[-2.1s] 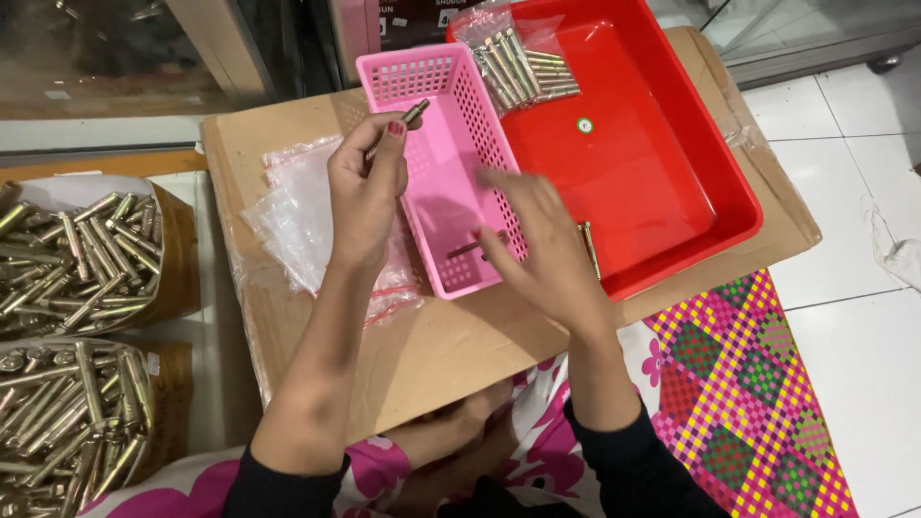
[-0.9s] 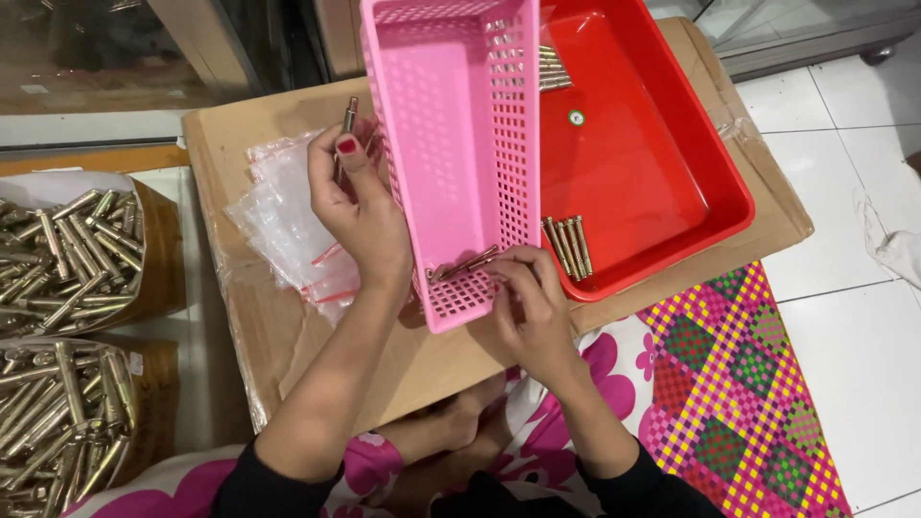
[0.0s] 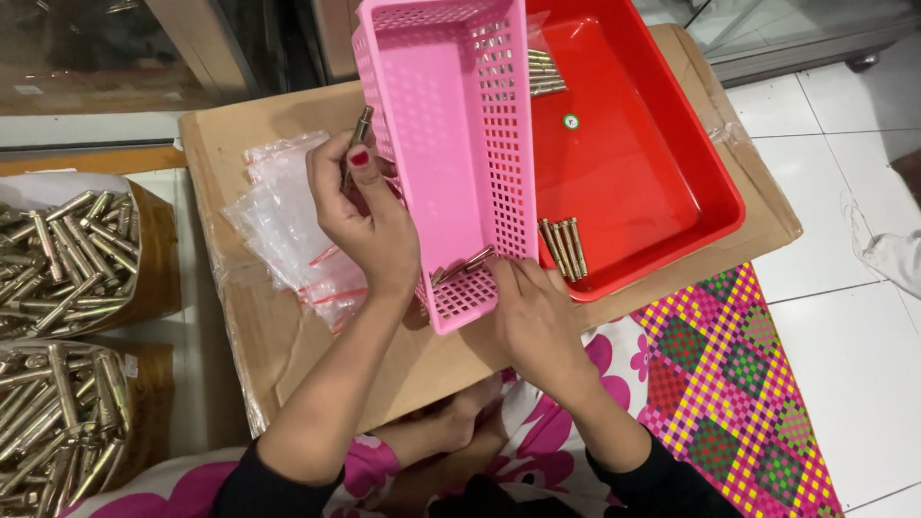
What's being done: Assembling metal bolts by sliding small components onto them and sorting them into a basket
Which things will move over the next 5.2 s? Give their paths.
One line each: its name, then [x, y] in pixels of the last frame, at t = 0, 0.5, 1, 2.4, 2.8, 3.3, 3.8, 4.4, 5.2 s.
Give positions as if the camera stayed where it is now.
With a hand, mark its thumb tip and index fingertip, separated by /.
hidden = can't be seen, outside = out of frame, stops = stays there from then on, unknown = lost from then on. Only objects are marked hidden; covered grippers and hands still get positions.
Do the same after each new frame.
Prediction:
pink plastic basket: [448, 155] [456, 159] [440, 158] [409, 169] stops
metal anchor bolt: [355, 142] [354, 143] [339, 135] [398, 144] [404, 154] [388, 141] [359, 135] stops
small metal washer: hidden hidden hidden [430, 131] [424, 142] [409, 130] [376, 112] [375, 118] [380, 119]
left hand: [352, 146]/[371, 138] [351, 150]/[369, 140] [336, 140]/[349, 129] [393, 139]/[417, 149] [395, 149]/[419, 159] [397, 146]/[406, 128] [342, 136]/[385, 119] [340, 139]/[381, 123] [357, 141]/[383, 126]
right hand: [502, 293]/[486, 268] [493, 299]/[486, 285] [497, 304]/[470, 296] [430, 140]/[439, 128] [419, 152]/[432, 110] [411, 171]/[423, 113] [423, 262]/[414, 255] [425, 275]/[409, 263] [412, 232]/[404, 216]

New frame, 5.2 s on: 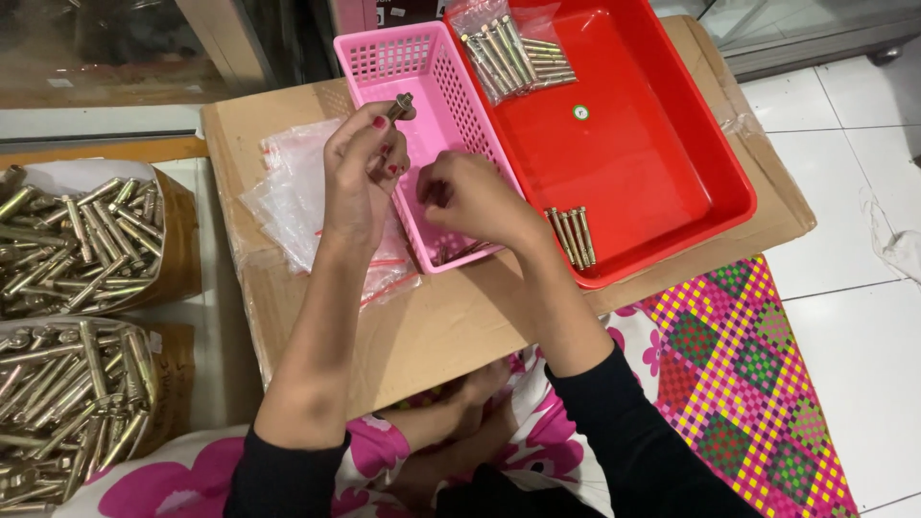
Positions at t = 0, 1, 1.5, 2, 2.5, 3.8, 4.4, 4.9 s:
metal anchor bolt: [387, 121] [402, 128] [394, 130] [393, 133] [392, 136] stops
small metal washer: [403, 104] [426, 118] [421, 118] [419, 125] [416, 128] stops
small metal nut: hidden [436, 114] [431, 114] [428, 120] [426, 125] stops
left hand: [383, 124]/[405, 111] [428, 123]/[431, 120] [413, 129]/[419, 124] [412, 132]/[419, 131] [410, 134]/[419, 136] [409, 140]/[418, 140] stops
right hand: [432, 214]/[425, 200] [438, 111]/[432, 96] [437, 128]/[434, 103] [434, 131]/[430, 106] [434, 136]/[428, 112] [435, 146]/[422, 86] [433, 138]/[431, 135] [437, 129]/[439, 146]

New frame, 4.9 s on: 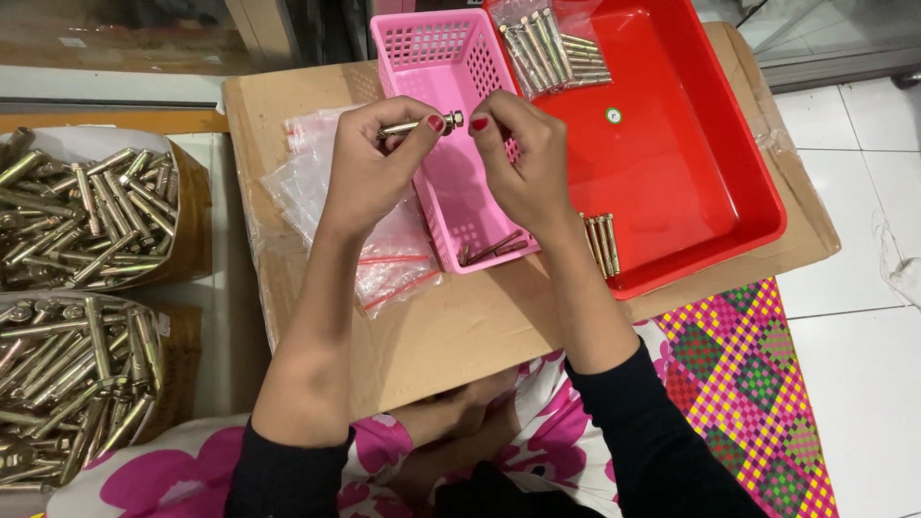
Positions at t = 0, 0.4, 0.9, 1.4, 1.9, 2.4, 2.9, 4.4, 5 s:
metal anchor bolt: [419, 125] [418, 127] [418, 126] [416, 125] [418, 127] [429, 130] [622, 173] [630, 240] [630, 240]
small metal washer: [449, 121] [447, 124] [445, 124] [444, 122] [446, 122] [454, 122] [636, 148] hidden hidden
small metal nut: [458, 118] [457, 121] [454, 121] [454, 119] [455, 121] [465, 120] [642, 143] hidden hidden
left hand: [441, 127]/[447, 129] [441, 127]/[450, 130] [439, 129]/[448, 129] [437, 128]/[446, 129] [436, 128]/[446, 133] [441, 127]/[455, 130] [586, 247]/[596, 214] [520, 191]/[544, 162] [496, 162]/[520, 159]
right hand: [475, 116]/[472, 135] [466, 127]/[463, 118] [462, 125]/[465, 125] [489, 106]/[479, 136] [458, 132]/[462, 99] [453, 132]/[459, 110] [627, 161]/[649, 125] [510, 201]/[490, 194] [504, 266]/[505, 249]

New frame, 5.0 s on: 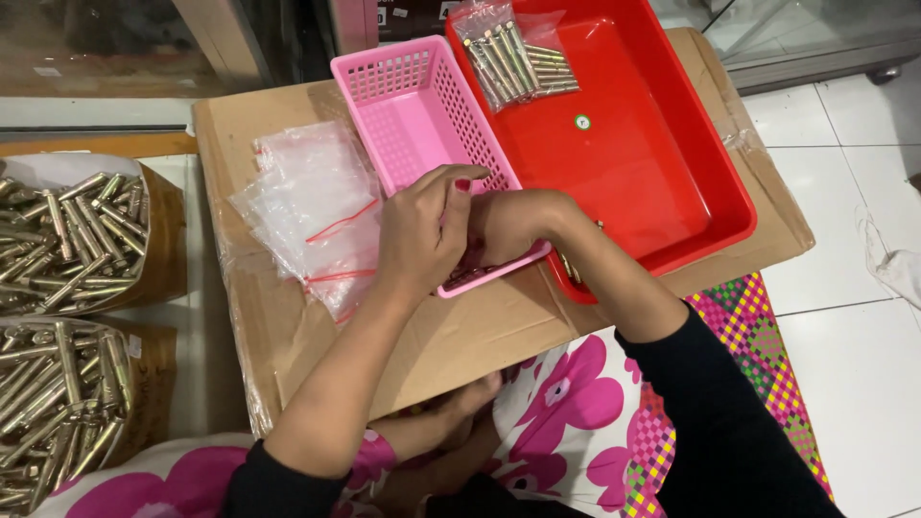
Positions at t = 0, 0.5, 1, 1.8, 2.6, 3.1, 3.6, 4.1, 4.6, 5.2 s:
metal anchor bolt: hidden [452, 240] [444, 175] [409, 151] [425, 155] [421, 153] [418, 153] [419, 158] [419, 157] [449, 166]
short metal sleeve: hidden hidden [459, 159] [399, 145] hidden hidden hidden hidden hidden hidden
long metal sleeve: hidden [496, 265] [496, 265] [496, 265] [496, 265] [496, 265] [496, 265] [489, 256] [482, 247] [493, 140]
short metal sleeve: hidden [483, 258] [483, 258] [483, 258] [467, 255] [471, 142] [467, 197] [464, 242] [462, 280] [462, 280]
left hand: [459, 183]/[485, 178] [423, 157]/[449, 138] [461, 189]/[464, 172] [417, 153]/[437, 146] [433, 163]/[437, 143] [423, 169]/[431, 138] [421, 165]/[426, 138] [423, 161]/[436, 143] [419, 161]/[434, 142] [439, 188]/[454, 156]
right hand: [483, 279]/[484, 263] [474, 239]/[459, 235] [473, 172]/[471, 143] [459, 166]/[453, 150] [484, 274]/[482, 265] [484, 140]/[475, 125] [501, 180]/[472, 181] [479, 264]/[481, 275] [488, 263]/[469, 263] [516, 130]/[520, 116]

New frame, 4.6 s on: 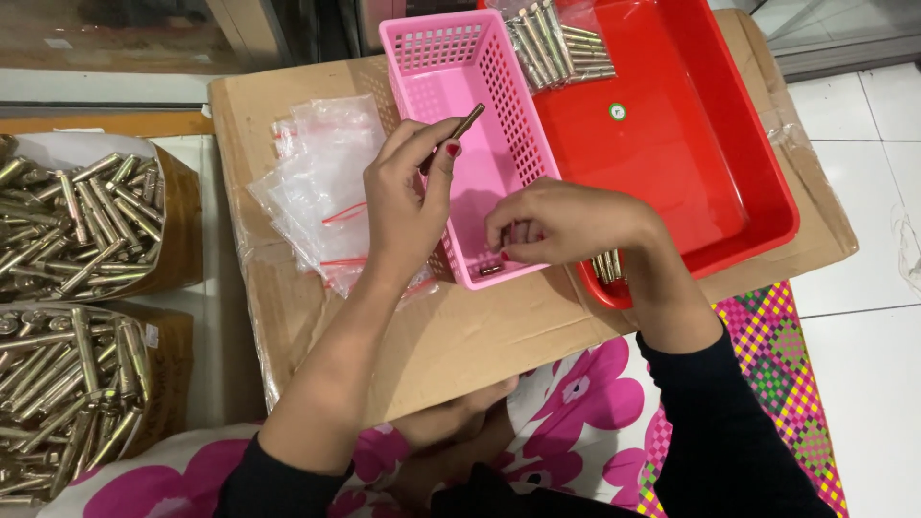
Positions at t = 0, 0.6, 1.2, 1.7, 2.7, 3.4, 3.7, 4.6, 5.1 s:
metal anchor bolt: [455, 135] [487, 147] [497, 149] [501, 151] [515, 147] [472, 119] stops
long metal sleeve: [511, 235] [538, 119] [513, 139] [511, 147] [518, 146] [467, 122] stops
left hand: [450, 139]/[467, 118] [471, 169]/[489, 134] [485, 168]/[472, 102] [472, 161]/[371, 59] [487, 194]/[497, 139] [452, 142]/[459, 119] stops
right hand: [516, 251]/[495, 250] [562, 108]/[568, 91] [521, 151]/[518, 118] [518, 156]/[515, 136] [556, 133]/[556, 109] [498, 233]/[494, 232] [485, 247]/[505, 262] [488, 263]/[478, 257] [493, 265]/[490, 274]

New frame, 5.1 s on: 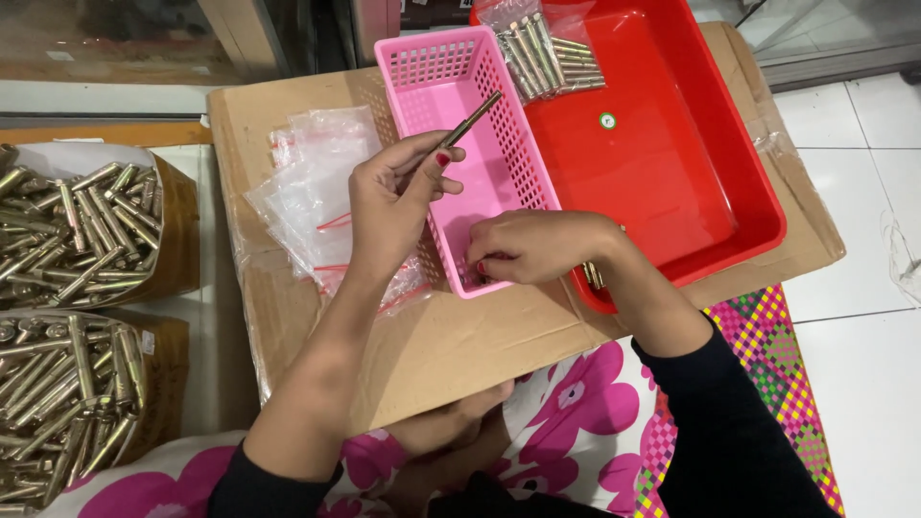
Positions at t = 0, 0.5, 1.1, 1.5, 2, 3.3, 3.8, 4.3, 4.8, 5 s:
metal anchor bolt: [463, 129] [462, 133] [474, 138] [477, 142] [457, 126] [456, 131] [458, 132] [463, 134] [467, 145] [466, 144]
short metal sleeve: hidden [486, 218] [526, 105] [503, 126] [472, 107] [473, 113] [475, 114] [482, 119] [486, 131] [484, 131]
left hand: [445, 152]/[452, 135] [446, 150]/[454, 133] [457, 165]/[459, 137] [458, 168]/[465, 144] [436, 149]/[445, 131] [437, 151]/[447, 133] [440, 152]/[449, 134] [445, 166]/[450, 137] stops
right hand: [488, 271]/[485, 280] [480, 235]/[458, 222] [538, 105]/[548, 86] [511, 143]/[516, 104] [472, 268]/[462, 263] [466, 234]/[461, 224] [474, 231]/[466, 214] [512, 124]/[526, 113] [501, 138]/[513, 132] [501, 140]/[503, 126]

